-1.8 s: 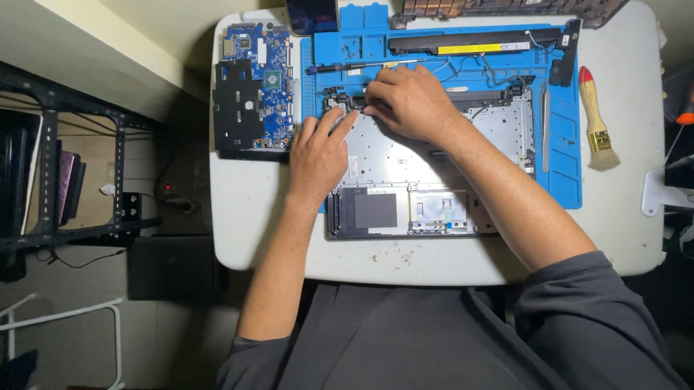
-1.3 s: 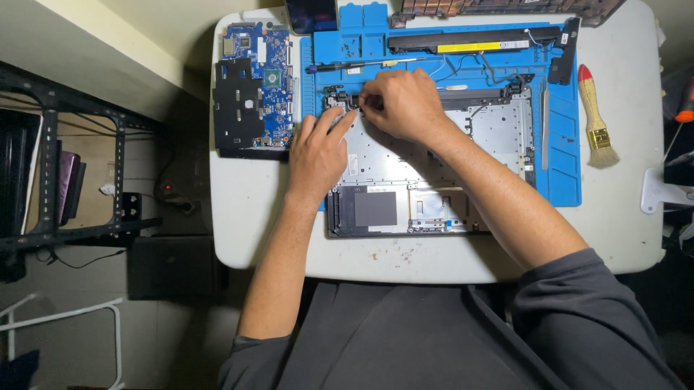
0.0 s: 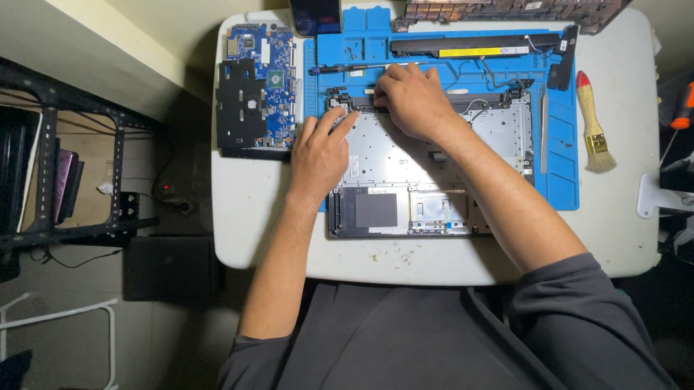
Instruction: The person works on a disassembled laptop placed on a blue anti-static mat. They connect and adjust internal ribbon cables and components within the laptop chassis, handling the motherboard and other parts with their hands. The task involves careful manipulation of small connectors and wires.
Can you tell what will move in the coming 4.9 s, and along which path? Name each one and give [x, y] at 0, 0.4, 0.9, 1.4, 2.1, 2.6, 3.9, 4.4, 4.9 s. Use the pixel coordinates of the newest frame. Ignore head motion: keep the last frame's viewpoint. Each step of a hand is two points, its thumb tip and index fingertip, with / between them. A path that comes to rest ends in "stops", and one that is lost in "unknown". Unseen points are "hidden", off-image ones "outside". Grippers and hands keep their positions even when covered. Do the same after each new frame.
left hand: [335, 136]/[354, 113] [335, 136]/[354, 113] [336, 135]/[354, 119] [335, 136]/[355, 119] [335, 136]/[353, 120] [333, 136]/[352, 113] [345, 131]/[363, 114] [358, 107]/[362, 97] [354, 108]/[361, 105]
right hand: [379, 97]/[382, 98] [386, 96]/[376, 102] [381, 110]/[376, 114] [392, 113]/[386, 119] [393, 107]/[389, 113] [380, 115]/[380, 108] [377, 117]/[378, 112] [377, 107]/[377, 99] [397, 122]/[398, 110]

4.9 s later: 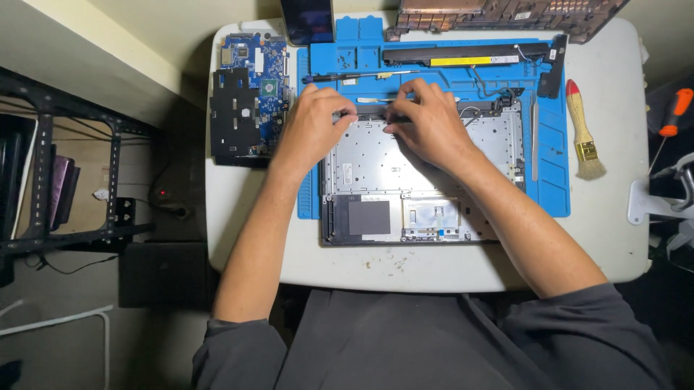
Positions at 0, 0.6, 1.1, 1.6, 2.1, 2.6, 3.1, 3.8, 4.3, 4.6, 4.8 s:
thin black and white antenna wires: [373, 118] [369, 119] [368, 119] [369, 118] [365, 119] [363, 121] [364, 120] [363, 123] [375, 122] [392, 121] [397, 122]
left hand: [349, 117]/[355, 113] [352, 125]/[354, 122] [353, 125]/[355, 123] [347, 128]/[360, 126] [345, 129]/[358, 126] [345, 135]/[355, 124] [350, 137]/[356, 121] [336, 103]/[337, 97] [359, 120]/[346, 96] [352, 117]/[355, 105] [356, 130]/[368, 129]
right hand: [391, 130]/[392, 118] [382, 122]/[385, 117] [379, 116]/[386, 115] [382, 116]/[387, 114] [380, 127]/[374, 125] [379, 128]/[368, 122] [374, 129]/[371, 122] [377, 129]/[367, 123] [388, 128]/[394, 121] [417, 119]/[418, 112] [419, 121]/[421, 115]

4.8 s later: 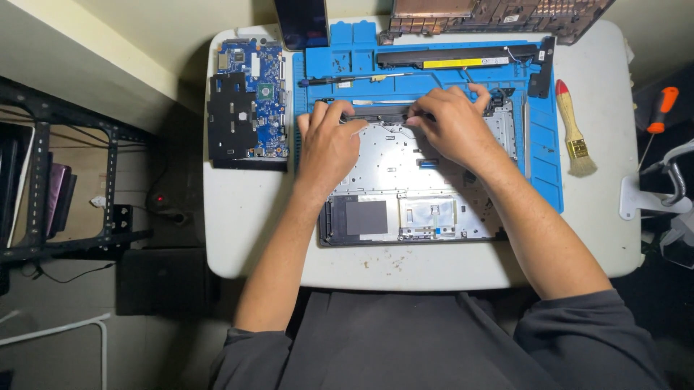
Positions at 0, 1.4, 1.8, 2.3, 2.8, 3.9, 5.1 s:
thin black and white antenna wires: [390, 124] [390, 117] [386, 121] [379, 116] stops
right hand: [412, 122]/[414, 116] [401, 104]/[400, 107] [390, 133]/[395, 119] [391, 117]/[391, 111] [386, 117]/[380, 123] [387, 126]/[380, 126] [390, 123]/[381, 128]

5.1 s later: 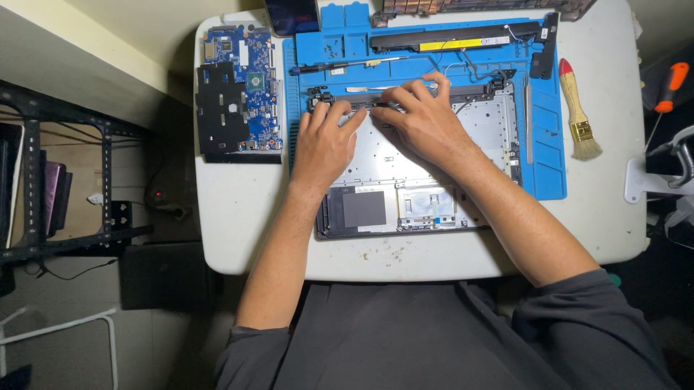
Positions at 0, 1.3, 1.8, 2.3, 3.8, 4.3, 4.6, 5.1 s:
thin black and white antenna wires: [370, 107] [369, 108] [377, 107] [372, 107] [370, 107] [363, 100] [351, 100] [347, 103]
left hand: [348, 128]/[363, 116] [347, 124]/[361, 112] [342, 123]/[352, 112] [344, 122]/[353, 111] [327, 106]/[339, 93] [342, 103]/[338, 72] [345, 102]/[335, 76] [337, 103]/[327, 64]
right hand: [385, 110]/[376, 115] [397, 118]/[370, 113] [394, 96]/[380, 90] [387, 108]/[378, 105] [398, 121]/[381, 109] [370, 108]/[371, 92] [357, 105]/[356, 100] [353, 113]/[352, 106]

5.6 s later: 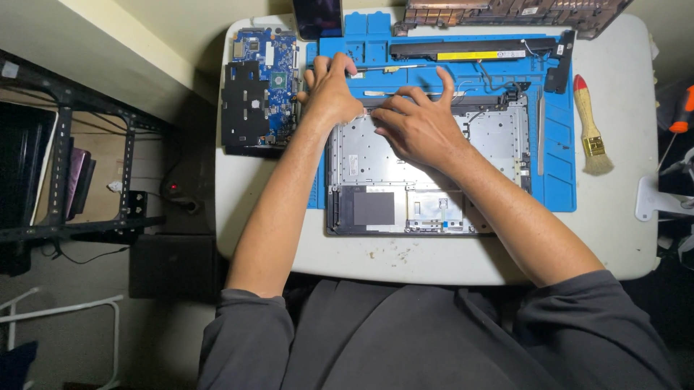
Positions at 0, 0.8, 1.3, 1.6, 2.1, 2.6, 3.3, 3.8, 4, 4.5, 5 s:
thin black and white antenna wires: [369, 112] [387, 108] [384, 113] [382, 111] [399, 111] [403, 112] [400, 111] [408, 113] [409, 113] [418, 114] [416, 100]
left hand: [346, 111]/[354, 77] [376, 110]/[365, 65] [372, 113]/[368, 70] [364, 114]/[373, 70] [374, 120]/[377, 117] [375, 126]/[387, 120] stops
right hand: [377, 129]/[374, 115] [400, 134]/[400, 109] [394, 140]/[391, 118] [392, 139]/[388, 115] [417, 115]/[417, 108] [419, 106]/[416, 111] [405, 117]/[405, 111] [420, 108]/[421, 110] [425, 104]/[420, 113] [415, 117]/[422, 102] [425, 92]/[422, 95]

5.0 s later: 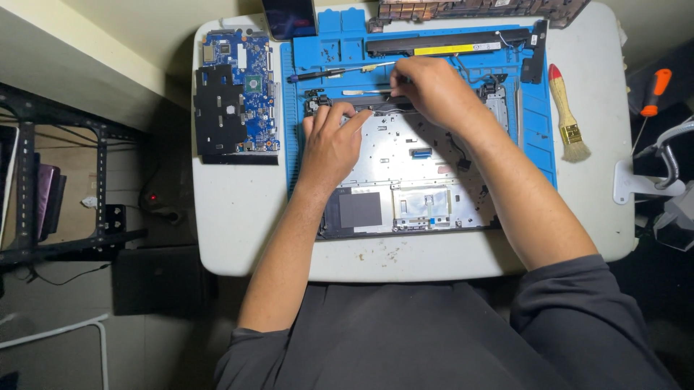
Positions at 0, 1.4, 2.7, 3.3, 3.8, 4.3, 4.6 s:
thin black and white antenna wires: [393, 95] [387, 92] [385, 107] [388, 108] [387, 114] stops
right hand: [401, 86]/[398, 90] [391, 109]/[379, 113] [399, 120]/[382, 106] [421, 111]/[394, 101] [391, 114]/[390, 114] stops

